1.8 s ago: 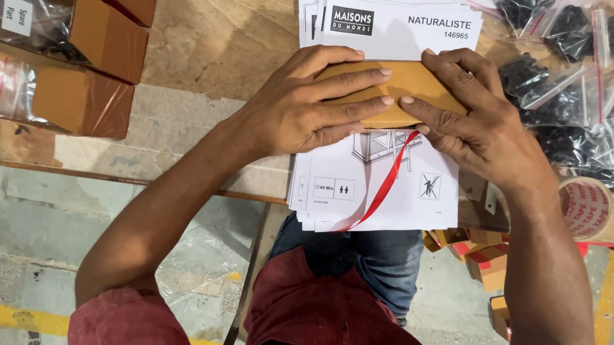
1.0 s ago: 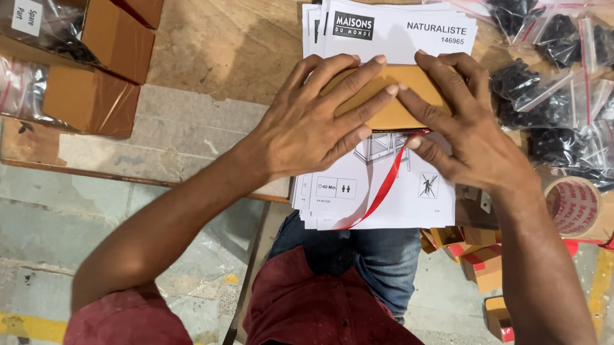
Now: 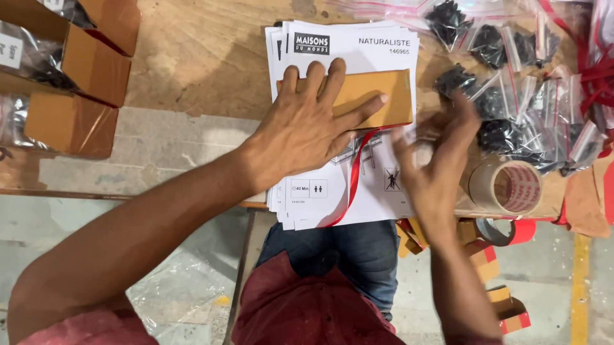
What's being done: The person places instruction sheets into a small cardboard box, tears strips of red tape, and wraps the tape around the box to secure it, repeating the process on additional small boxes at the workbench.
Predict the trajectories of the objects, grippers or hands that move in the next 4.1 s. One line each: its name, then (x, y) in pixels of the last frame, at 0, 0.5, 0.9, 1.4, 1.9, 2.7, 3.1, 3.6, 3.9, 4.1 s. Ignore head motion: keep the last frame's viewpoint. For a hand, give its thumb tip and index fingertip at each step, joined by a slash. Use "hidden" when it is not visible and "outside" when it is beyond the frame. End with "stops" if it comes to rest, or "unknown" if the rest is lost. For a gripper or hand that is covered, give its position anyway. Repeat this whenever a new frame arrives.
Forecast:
small cardboard box with red tape bands: (347, 102) (342, 102) (336, 105) (324, 97) (209, 134) (269, 322) (371, 205) (378, 129) (370, 114) (372, 115)
red ribbon: (354, 180) (373, 188) (373, 183) (371, 182) (312, 178) (331, 196) (295, 151) (295, 171) (315, 201) (315, 201)
left hand: (350, 130)/(385, 95) (342, 132)/(387, 99) (338, 141)/(375, 109) (361, 143)/(374, 116) (282, 177)/(282, 136) (312, 280)/(306, 270) (308, 176)/(329, 155) (329, 132)/(330, 138) (352, 223)/(332, 189) (354, 197)/(354, 167)
right hand: (393, 135)/(456, 93) (406, 138)/(439, 93) (397, 138)/(404, 115) (384, 144)/(400, 110) (309, 189)/(336, 131) (326, 186)/(318, 153) (470, 133)/(485, 92) (397, 177)/(386, 125) (406, 153)/(374, 109) (408, 151)/(376, 114)

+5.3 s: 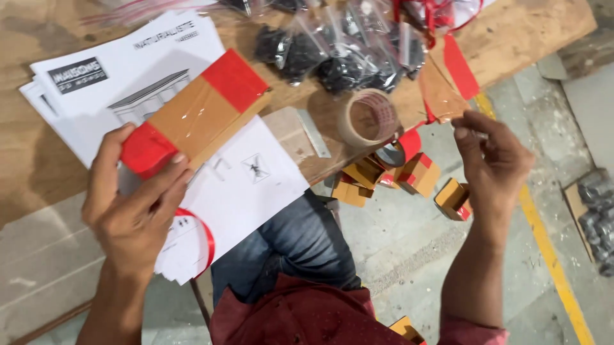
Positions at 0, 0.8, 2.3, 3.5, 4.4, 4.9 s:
small cardboard box with red tape bands: (196, 115) (183, 112) (188, 112) (158, 115) (169, 112) (190, 103)
roll of red tape: (397, 149) (422, 147) (270, 175) (234, 174) (254, 174) (254, 174)
left hand: (195, 173)/(182, 156) (197, 163)/(129, 154) (210, 179)/(191, 161) (195, 169)/(180, 164) (201, 177)/(185, 167) (219, 180)/(199, 159)
right hand: (461, 130)/(469, 114) (445, 126)/(445, 123) (280, 149)/(284, 145) (182, 104)/(183, 97) (159, 83)/(133, 46) (161, 98)/(149, 84)

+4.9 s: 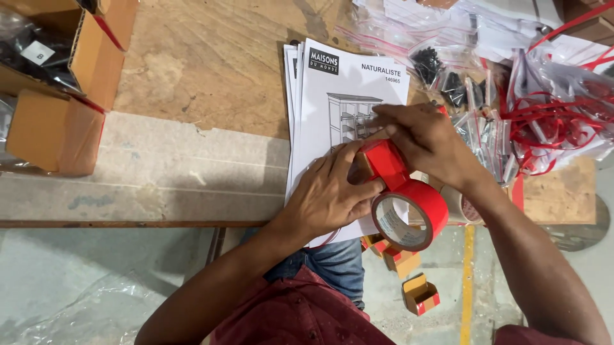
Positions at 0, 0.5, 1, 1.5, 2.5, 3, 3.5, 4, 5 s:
small cardboard box with red tape bands: (403, 144) (412, 147) (421, 149) (433, 135) (400, 122) (395, 120) (396, 116) (393, 115) (400, 101)
roll of red tape: (410, 216) (404, 214) (389, 212) (409, 184) (396, 189) (395, 189) (388, 187) (376, 185) (400, 161)
left hand: (372, 203)/(377, 182) (371, 206)/(388, 179) (376, 198)/(380, 172) (398, 159)/(394, 121) (367, 172)/(348, 91) (362, 173)/(361, 137) (360, 174)/(358, 135) (361, 169)/(348, 134) (370, 140)/(368, 96)
right hand: (390, 129)/(378, 111) (390, 229)/(438, 163) (404, 225)/(416, 184) (429, 186)/(429, 138) (413, 179)/(411, 107) (402, 176)/(420, 100) (402, 173)/(418, 99) (375, 177)/(385, 113) (420, 156)/(407, 107)

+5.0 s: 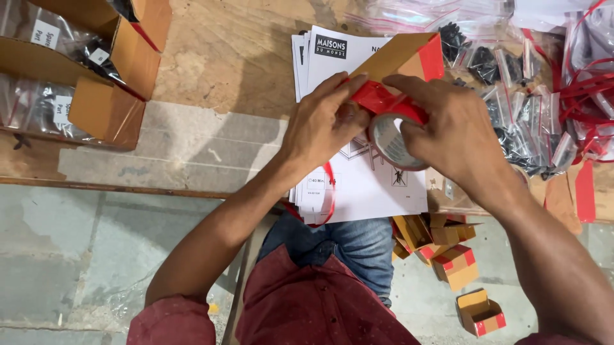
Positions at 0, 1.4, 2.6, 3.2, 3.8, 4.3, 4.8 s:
small cardboard box with red tape bands: (395, 75) (376, 79) (388, 87) (386, 86) (369, 81) (372, 73) (372, 73)
roll of red tape: (401, 138) (406, 108) (390, 156) (391, 155) (404, 152) (404, 152) (393, 144)
metal cutter blade: (459, 170) (459, 170) (459, 170) (459, 170) (459, 170) (445, 176) (504, 182)
left hand: (367, 117)/(364, 74) (357, 124)/(352, 67) (368, 145)/(325, 63) (363, 142)/(381, 93) (367, 146)/(394, 117) (400, 166)/(369, 120) (400, 153)/(329, 105)
right hand: (411, 127)/(393, 76) (399, 98)/(405, 43) (410, 159)/(391, 93) (377, 159)/(384, 95) (457, 205)/(470, 173) (448, 215)/(443, 189) (515, 204)/(520, 193)

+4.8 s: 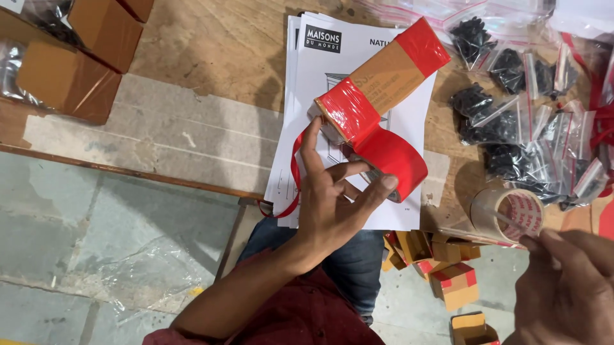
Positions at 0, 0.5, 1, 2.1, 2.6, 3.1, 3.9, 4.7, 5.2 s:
roll of red tape: (391, 166) (389, 169) (384, 167) (394, 171) (400, 176) (405, 182) stops
metal cutter blade: (516, 225) (400, 149) hidden (480, 110) (438, 147) stops
left hand: (389, 181)/(320, 118) (395, 186)/(342, 139) (394, 190)/(334, 135) (400, 199)/(332, 142) (406, 211)/(342, 149) (412, 222)/(353, 154) (415, 217)/(358, 154) (407, 200)/(399, 168) (413, 191)/(411, 183)
right hand: (528, 252)/(536, 242) (437, 170)/(420, 151) (395, 154)/(388, 139) (482, 126)/(469, 121) (446, 141)/(443, 116) (386, 121)/(348, 90) (436, 190)/(425, 161) (433, 206)/(425, 183) (435, 208)/(431, 175)

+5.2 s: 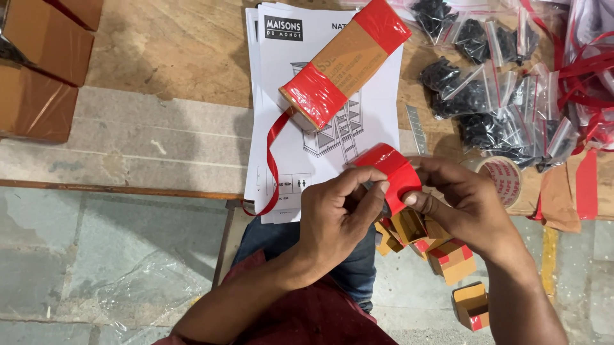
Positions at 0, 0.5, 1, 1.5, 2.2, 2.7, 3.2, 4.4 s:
small cardboard box with red tape bands: (345, 65) (345, 65) (347, 71) (363, 113) (337, 139) (349, 154) (352, 142) (348, 109)
roll of red tape: (386, 178) (396, 230) (444, 235) (447, 251) (440, 250) (430, 249) (439, 239) (418, 183)
left hand: (384, 186)/(382, 177) (412, 292)/(409, 282) (366, 107)/(322, 24) (358, 162)/(394, 98) (314, 103)/(323, 119) (328, 193)/(358, 161) (365, 175)/(363, 123) (420, 157)/(414, 149)
right hand: (412, 199)/(406, 166) (438, 273)/(444, 250) (492, 258)/(502, 253) (480, 263)/(492, 261) (482, 269)/(482, 261) (466, 262)/(471, 260) (469, 254)/(480, 251) (411, 228)/(487, 164)

